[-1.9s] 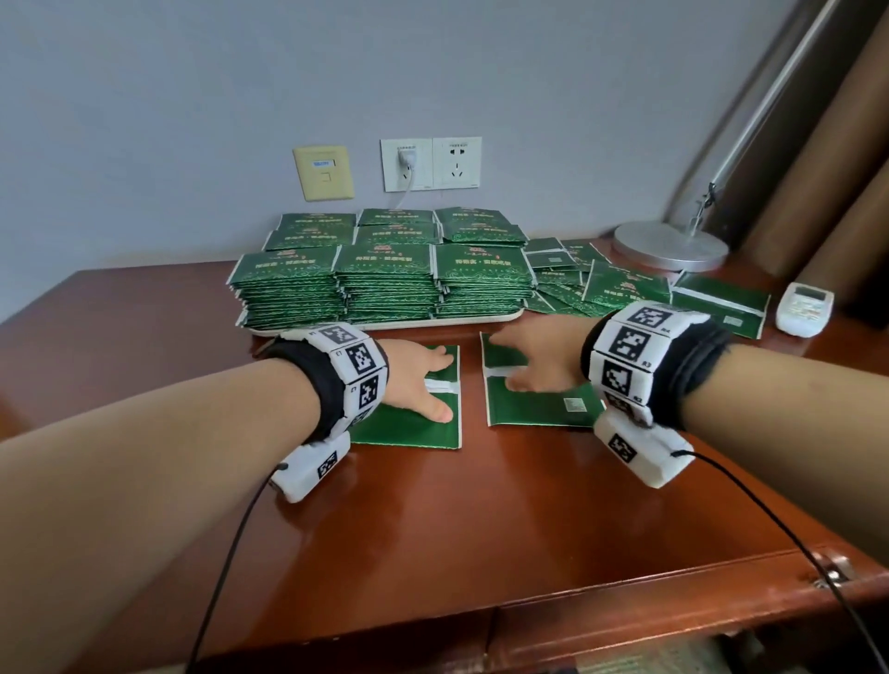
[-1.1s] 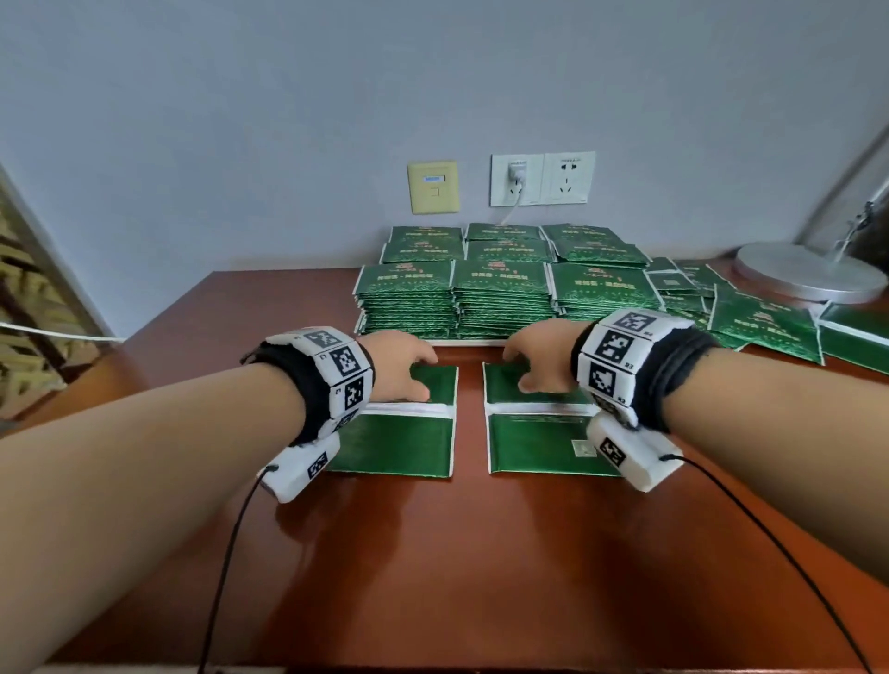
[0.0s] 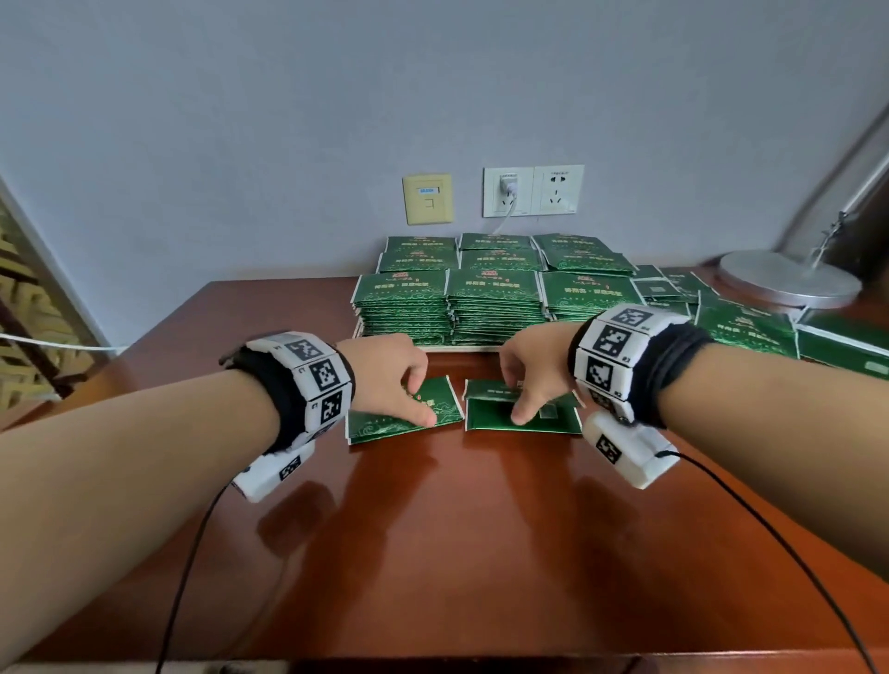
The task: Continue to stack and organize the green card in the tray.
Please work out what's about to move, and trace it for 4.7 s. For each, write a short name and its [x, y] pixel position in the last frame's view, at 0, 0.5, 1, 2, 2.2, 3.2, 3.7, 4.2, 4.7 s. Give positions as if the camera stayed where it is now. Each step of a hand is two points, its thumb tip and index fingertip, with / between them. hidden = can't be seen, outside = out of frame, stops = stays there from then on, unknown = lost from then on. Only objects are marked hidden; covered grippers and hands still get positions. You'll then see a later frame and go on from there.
green card packet: [406, 409] [414, 413] [403, 359] [418, 228] [422, 226] [425, 239] stops
green card packet: [522, 407] [515, 410] [510, 378] [496, 242] stops
left hand: [437, 421]/[412, 392] [422, 452]/[407, 383] [408, 406]/[410, 326] [416, 259]/[420, 210] [423, 251]/[425, 208] [448, 224]/[458, 198] [633, 286]/[646, 291] [724, 395]/[717, 349] [739, 407]/[709, 384]
right hand: [513, 420]/[514, 387] [513, 450]/[504, 377] [515, 431]/[495, 349] [494, 265]/[485, 224] [491, 262]/[481, 220] [527, 243]/[511, 215] [734, 321]/[710, 299] [789, 394]/[805, 358] [771, 386]/[759, 363]

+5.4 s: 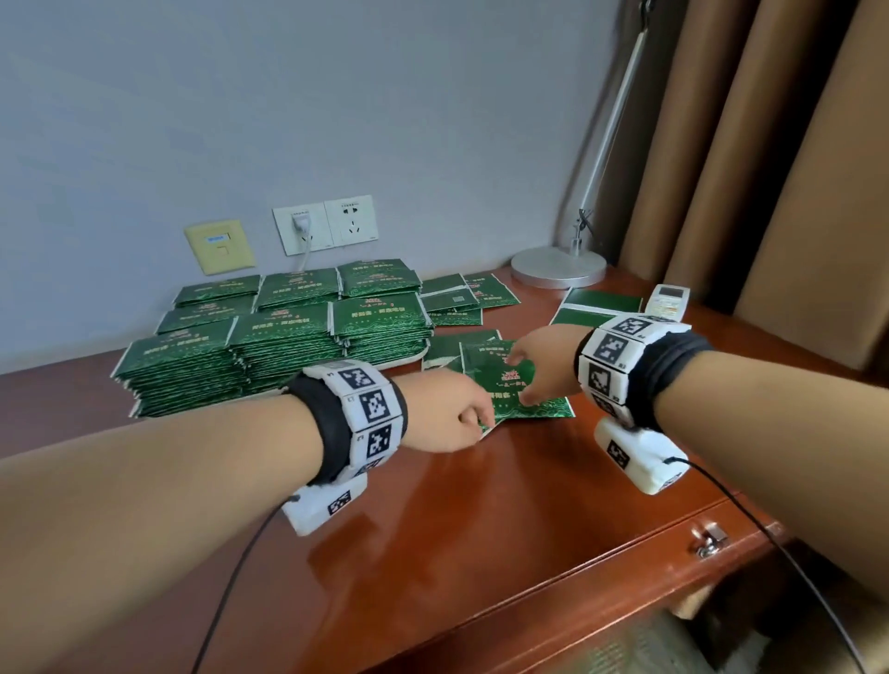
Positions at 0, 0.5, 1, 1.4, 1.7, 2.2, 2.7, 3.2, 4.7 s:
green card packet: [514, 378] [518, 383] [542, 367] [560, 359] [555, 356] [486, 355] [348, 442] [318, 422] [280, 322]
green card packet: [456, 382] [467, 400] [478, 401] [490, 408] [475, 404] [374, 394] [173, 526] [167, 535] [176, 337]
left hand: [475, 422]/[493, 426] [484, 423]/[500, 334] [483, 419]/[504, 321] [496, 430]/[507, 354] [503, 415]/[499, 371] [412, 343]/[355, 365] [256, 525]/[246, 440] [214, 560]/[176, 498] [175, 372]/[197, 318]
right hand: [519, 400]/[511, 359] [512, 429]/[499, 356] [544, 394]/[530, 345] [557, 376]/[563, 350] [552, 367]/[563, 351] [465, 371]/[477, 351] [333, 450]/[330, 417] [310, 476]/[305, 400] [273, 345]/[270, 306]

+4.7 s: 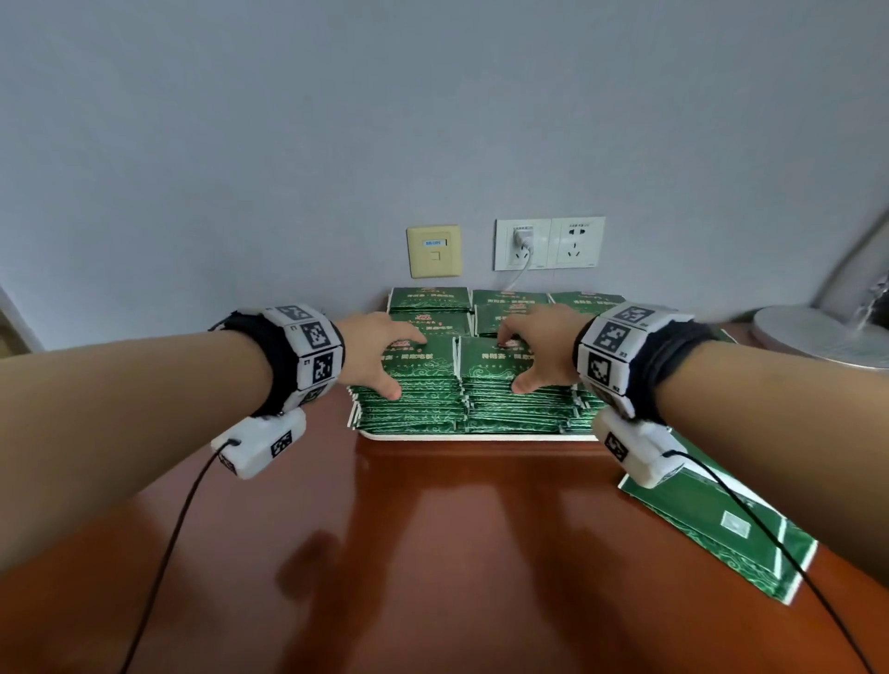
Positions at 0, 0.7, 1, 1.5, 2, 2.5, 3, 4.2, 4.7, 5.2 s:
green card packet: [722, 511] [722, 511] [722, 511] [738, 477] [729, 481] [670, 537] [455, 596] [443, 491] [450, 512] [445, 465]
green card packet: outside outside outside outside outside [795, 474] [651, 547] [611, 495] [602, 527] [610, 506]
green card packet: hidden hidden hidden [760, 507] [754, 512] [678, 565] [501, 581] [466, 565] stops
left hand: [402, 394]/[423, 335] [583, 433]/[601, 421] [745, 558]/[757, 517] [789, 546]/[802, 489] [790, 555]/[800, 496] [730, 648]/[749, 564] outside/[526, 587] [436, 469]/[429, 447] [465, 591]/[442, 472] [454, 534]/[436, 433]
right hand: [506, 389]/[501, 338] [643, 380]/[637, 349] [810, 466]/[799, 449] [852, 486]/outside [861, 519]/outside [796, 577]/[870, 579] [627, 589]/[640, 551] [630, 500]/[638, 464] [628, 620]/[615, 501] [641, 605]/[614, 462]

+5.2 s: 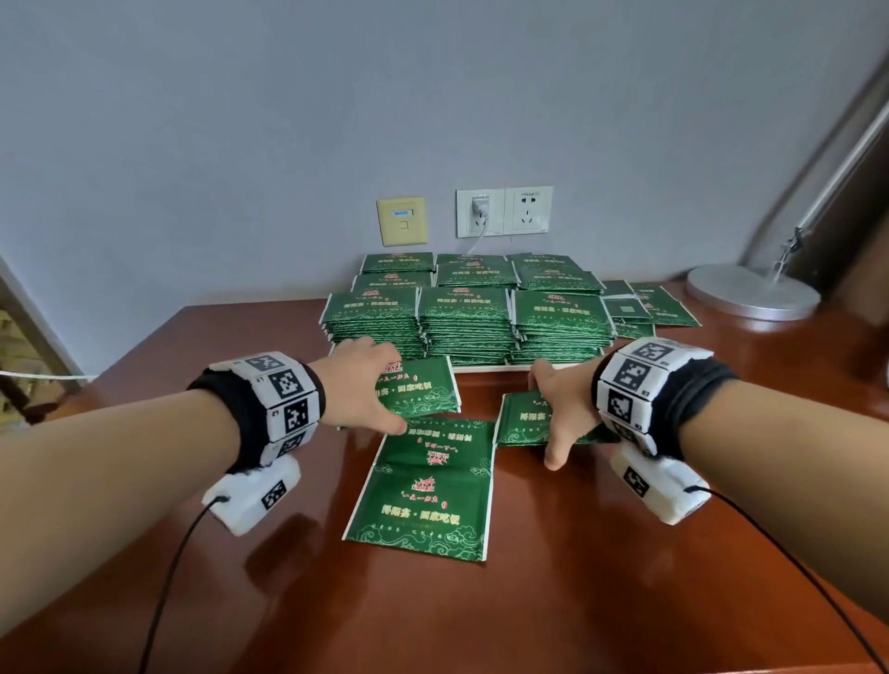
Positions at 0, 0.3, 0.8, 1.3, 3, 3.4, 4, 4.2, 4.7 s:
green card packet: [407, 389] [395, 299] [393, 266] stops
green card packet: [545, 418] [530, 334] [479, 234] [476, 254] stops
green card packet: [624, 302] [624, 302] [624, 302] [624, 302] [624, 302] [624, 302] [640, 353] [633, 379] [527, 418]
green card packet: [635, 329] [635, 329] [635, 329] [635, 329] [635, 329] [638, 351] [644, 388] [627, 422] [529, 479]
green card packet: [665, 306] [665, 306] [665, 306] [665, 306] [665, 306] [689, 323] [736, 360] [746, 420] [638, 475]
left hand: [408, 429]/[397, 359] [395, 337]/[386, 272] [393, 285]/[391, 245] [397, 284]/[406, 257] unknown
right hand: [549, 468]/[540, 375] [535, 374]/[529, 303] [480, 260]/[481, 216] [466, 256]/[459, 227] unknown

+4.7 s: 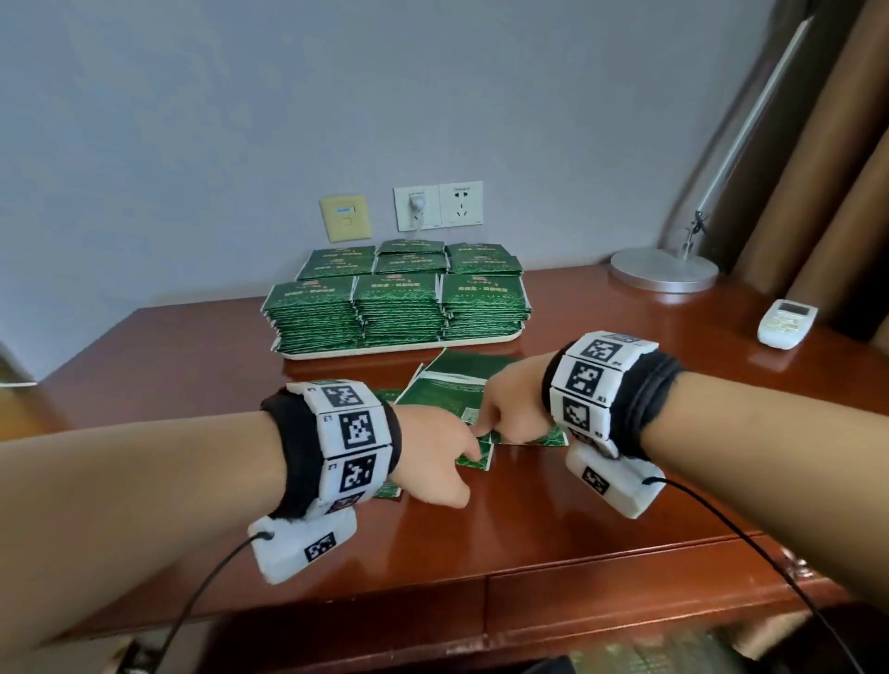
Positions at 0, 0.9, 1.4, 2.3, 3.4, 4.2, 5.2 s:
green card packet: [389, 479] [355, 458] [316, 433] [291, 405] [452, 264] [487, 261] [477, 262]
green card packet: [456, 388] [449, 406] [418, 377] [413, 394] [497, 236] [501, 216] [470, 243]
green card packet: [447, 434] [417, 440] stops
green card packet: [535, 421] [503, 417] stops
left hand: [471, 482]/[487, 446] [357, 448]/[351, 396] [329, 435]/[316, 360] [294, 409]/[307, 376] [451, 296]/[451, 244] [493, 280]/[492, 240] [417, 298]/[421, 311]
right hand: [510, 411]/[465, 423] [430, 385]/[449, 359] [407, 359]/[415, 344] [399, 421]/[404, 364] [488, 257]/[512, 236] [501, 231]/[508, 220] [489, 252]/[486, 243]

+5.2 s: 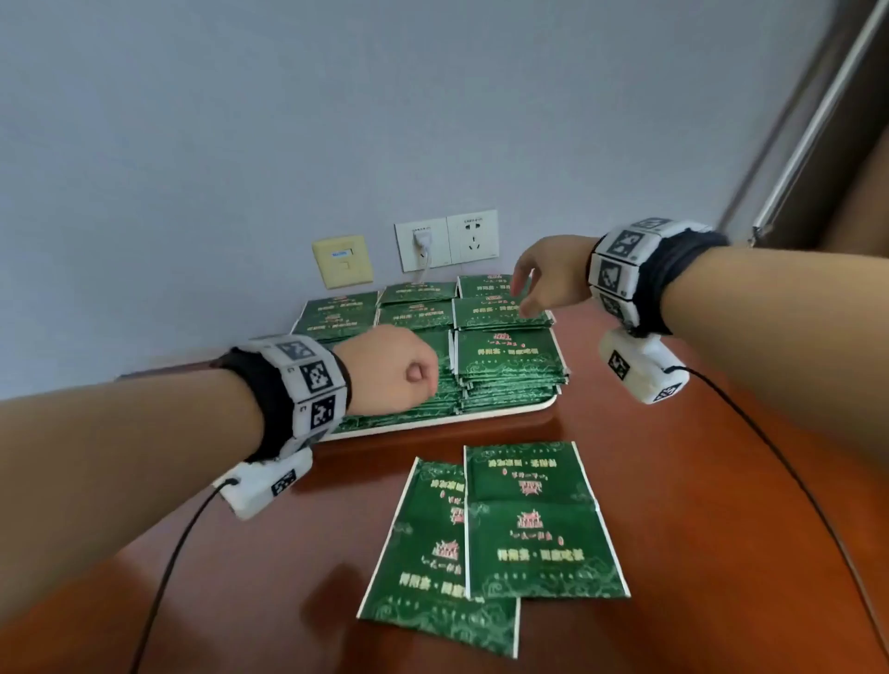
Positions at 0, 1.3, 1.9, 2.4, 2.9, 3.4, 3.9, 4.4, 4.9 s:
green card packet: [431, 559] [382, 516] [383, 510] [372, 521] [330, 487] [350, 489] [352, 505] [381, 379] [412, 352]
green card packet: [539, 517] [447, 501] [452, 490] [456, 505] [463, 472] [460, 493] [461, 486] [498, 351] [502, 349]
left hand: [428, 381]/[434, 396] [364, 586]/[369, 469] [365, 577]/[366, 465] [352, 620]/[366, 464] [311, 541]/[298, 496] [320, 576]/[324, 457] [332, 591]/[337, 494] [371, 431]/[373, 349] [408, 377]/[428, 321]
right hand: [516, 311]/[511, 297] [405, 560]/[404, 466] [412, 546]/[418, 475] [418, 598]/[407, 445] [426, 500]/[426, 487] [426, 572]/[436, 469] [431, 574]/[428, 472] [479, 412]/[480, 325] [486, 383]/[484, 313]

